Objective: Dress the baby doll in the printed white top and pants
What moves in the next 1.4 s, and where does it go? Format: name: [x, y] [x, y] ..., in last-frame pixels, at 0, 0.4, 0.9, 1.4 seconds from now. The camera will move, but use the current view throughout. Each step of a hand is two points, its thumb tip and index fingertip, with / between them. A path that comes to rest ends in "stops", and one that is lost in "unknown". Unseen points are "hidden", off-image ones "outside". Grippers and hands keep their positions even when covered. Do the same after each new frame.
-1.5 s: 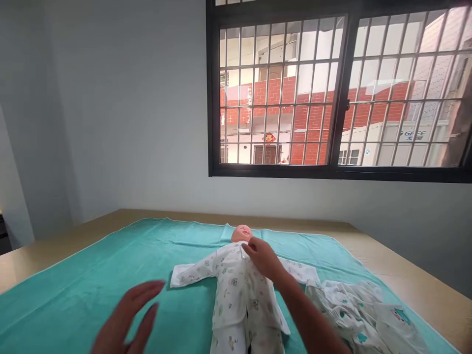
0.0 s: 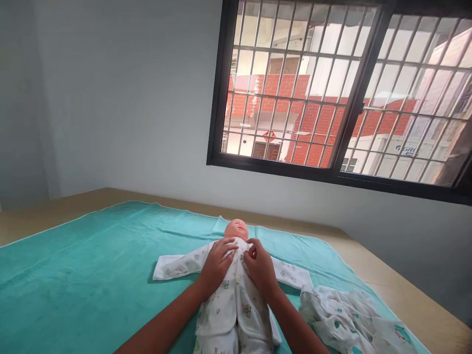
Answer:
left hand: [233, 252]/[241, 248] [233, 269]/[241, 256] [231, 271]/[242, 256] [231, 271]/[243, 262]
right hand: [249, 251]/[246, 246] [240, 262]/[244, 268] [247, 262]/[247, 265] [248, 261]/[249, 262]

